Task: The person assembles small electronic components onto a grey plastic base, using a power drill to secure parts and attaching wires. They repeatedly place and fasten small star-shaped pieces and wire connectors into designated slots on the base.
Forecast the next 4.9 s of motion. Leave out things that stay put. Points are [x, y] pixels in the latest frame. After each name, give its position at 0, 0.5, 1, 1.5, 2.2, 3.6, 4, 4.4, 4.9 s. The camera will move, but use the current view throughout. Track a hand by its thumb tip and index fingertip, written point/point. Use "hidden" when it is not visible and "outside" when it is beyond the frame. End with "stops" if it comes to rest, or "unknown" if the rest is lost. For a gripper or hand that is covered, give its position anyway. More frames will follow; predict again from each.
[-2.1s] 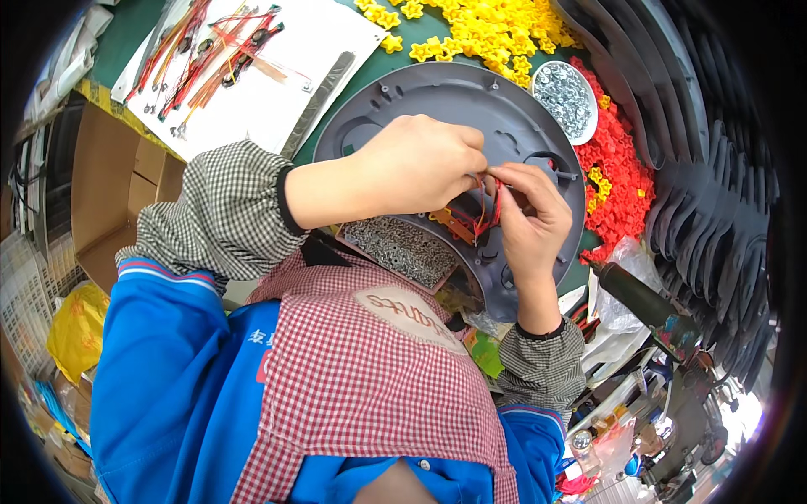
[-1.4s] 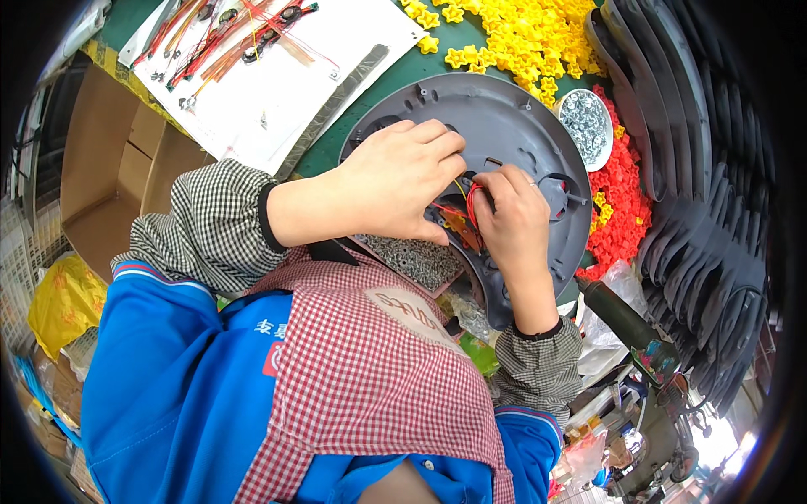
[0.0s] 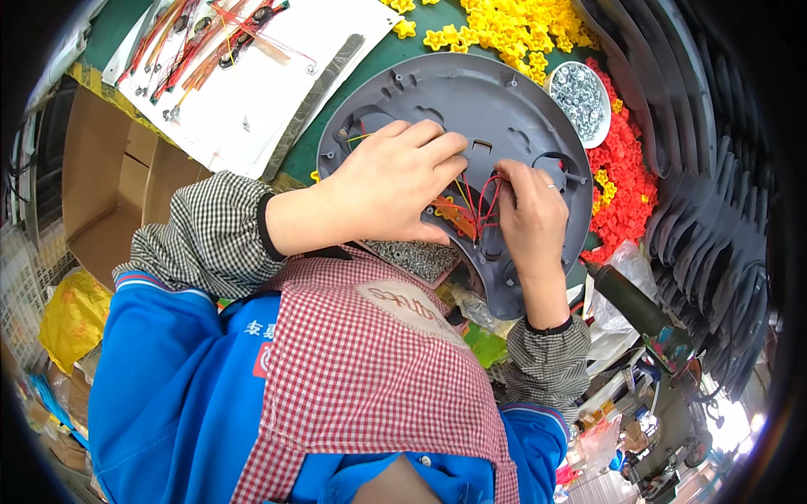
grey plastic base: [691, 88] [691, 88] [691, 88] [691, 88] [679, 55] [488, 172] stops
right hand: [504, 187]/[502, 169] [513, 226]/[518, 211] [510, 222]/[518, 199] [618, 206]/[621, 195] [668, 144]/[683, 143] [583, 178]/[590, 166] [469, 242]/[472, 228] [474, 228]/[481, 218] [446, 256]/[448, 255]

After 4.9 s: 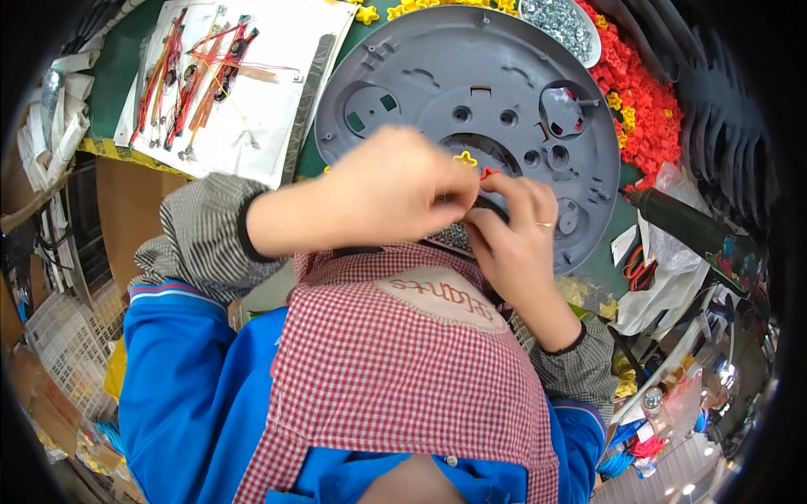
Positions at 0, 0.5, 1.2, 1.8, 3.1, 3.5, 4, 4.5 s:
dark green electric screwdriver: [694, 232] [694, 232] [694, 232] [694, 232] [712, 261] [630, 285] [607, 285] [623, 294]
red wire harness with orange circuit board: hidden hidden hidden hidden [344, 8] [477, 112] [455, 178] [398, 155]
left hand: [456, 211]/[454, 198] [464, 165]/[469, 157] [461, 153]/[460, 144] [459, 159]/[459, 153] unknown
right hand: [480, 218]/[480, 215] [508, 174]/[505, 162] [513, 170]/[515, 159] [502, 181]/[506, 172] [694, 255]/[716, 232] [613, 327]/[642, 191] [601, 348]/[642, 199] [630, 372]/[678, 220]

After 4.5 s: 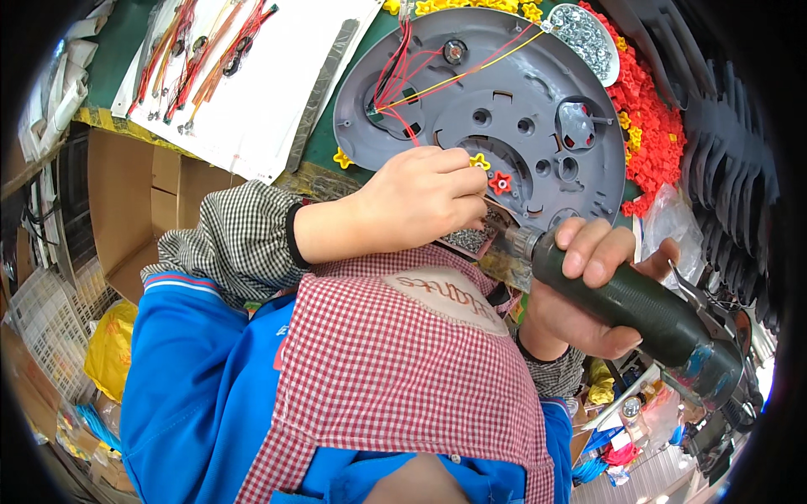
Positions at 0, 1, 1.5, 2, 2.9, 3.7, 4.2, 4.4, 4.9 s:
dark green electric screwdriver: [633, 305] [671, 286] [646, 276] [620, 293] [639, 297] [651, 295] [625, 236] [625, 233] [607, 273]
red wire harness with orange circuit board: [422, 149] [510, 187] [511, 188] [500, 178] stops
left hand: [467, 225]/[472, 212] [506, 190]/[507, 181] [503, 188]/[507, 180] [471, 217]/[479, 201] [483, 232]/[479, 215] [487, 227]/[493, 203] [471, 165]/[470, 158] [471, 167]/[469, 160] [460, 228]/[466, 214]
right hand: [630, 377]/[683, 242] [643, 335]/[686, 229] [605, 305]/[655, 200] [597, 350]/[640, 228] [629, 378]/[683, 236] [640, 387]/[701, 235] [595, 274]/[636, 145] [612, 291]/[653, 151] [620, 364]/[661, 215]

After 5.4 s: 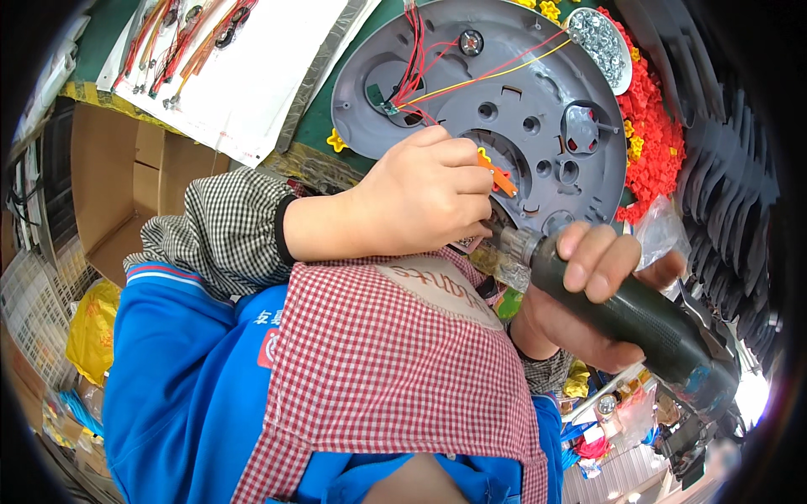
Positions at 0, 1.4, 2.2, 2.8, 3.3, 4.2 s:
dark green electric screwdriver: [630, 315] [622, 232] [634, 281] [656, 286] [689, 286] [720, 208]
red wire harness with orange circuit board: [497, 175] [475, 164] [489, 169] [484, 168] [491, 175] [497, 183]
left hand: [467, 227]/[475, 213] [444, 187]/[463, 148] [457, 77]/[471, 71] [570, 164]/[578, 164] [553, 180]/[563, 169] [607, 106]/[608, 95]
right hand: [628, 394]/[691, 246] [596, 299]/[629, 140] [615, 320]/[657, 210] [644, 331]/[685, 213] [688, 317]/[722, 236] [736, 244]/[747, 177]

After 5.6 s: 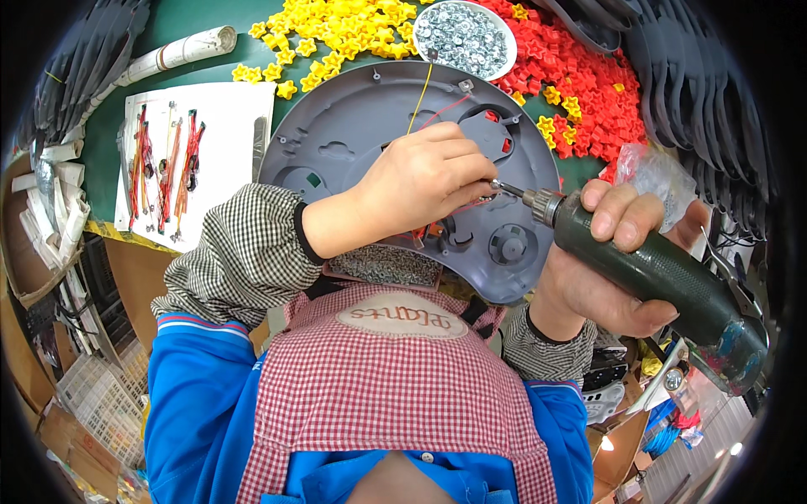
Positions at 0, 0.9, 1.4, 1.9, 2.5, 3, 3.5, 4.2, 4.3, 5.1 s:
dark green electric screwdriver: [656, 275] [644, 276] [637, 276] [631, 255] [628, 286] [622, 285] [621, 282] [610, 235] [651, 272] [655, 221]
left hand: [482, 188]/[483, 175] [475, 186]/[481, 174] [473, 202]/[479, 189] [477, 202]/[485, 189] [471, 221]/[510, 187] [471, 211]/[511, 188] [461, 209]/[508, 182] [431, 185]/[443, 176] [428, 183]/[443, 175] [452, 189]/[453, 203]

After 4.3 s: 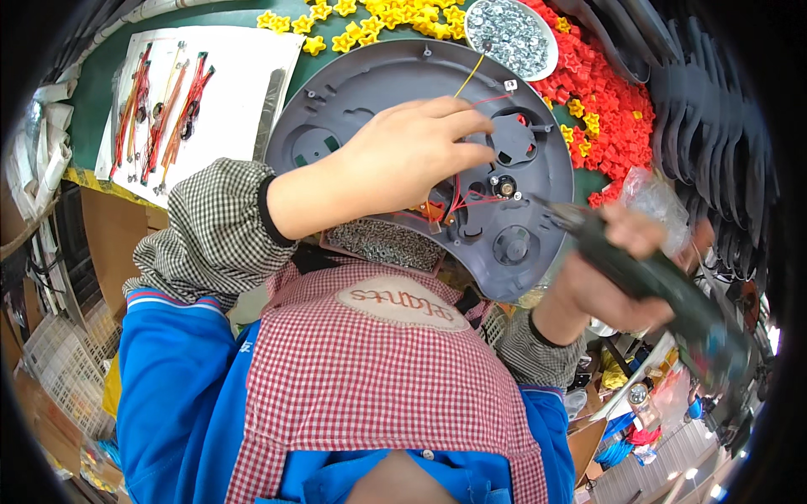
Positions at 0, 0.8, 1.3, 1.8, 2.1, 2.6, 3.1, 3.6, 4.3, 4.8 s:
dark green electric screwdriver: [656, 287] [663, 243] stops
red wire harness with orange circuit board: [429, 212] [431, 212] [427, 212] [413, 207] [416, 208] [416, 206] [423, 205] [421, 206] [416, 203] hidden
left hand: [449, 167]/[466, 162] [478, 177]/[473, 191] [415, 191]/[386, 171] [371, 130]/[372, 114] [376, 200]/[358, 163] [391, 226]/[395, 160] [395, 224]/[403, 155] [404, 229]/[420, 144] [319, 216]/[331, 195] [137, 26]/[130, 9]
right hand: [660, 329]/[698, 227] [488, 183]/[479, 161] [449, 159]/[447, 145] [421, 162]/[413, 155] [436, 162]/[428, 148] [451, 160]/[446, 147] [468, 159]/[464, 149] [483, 178]/[480, 164] [483, 195]/[474, 173] [589, 108]/[589, 92]

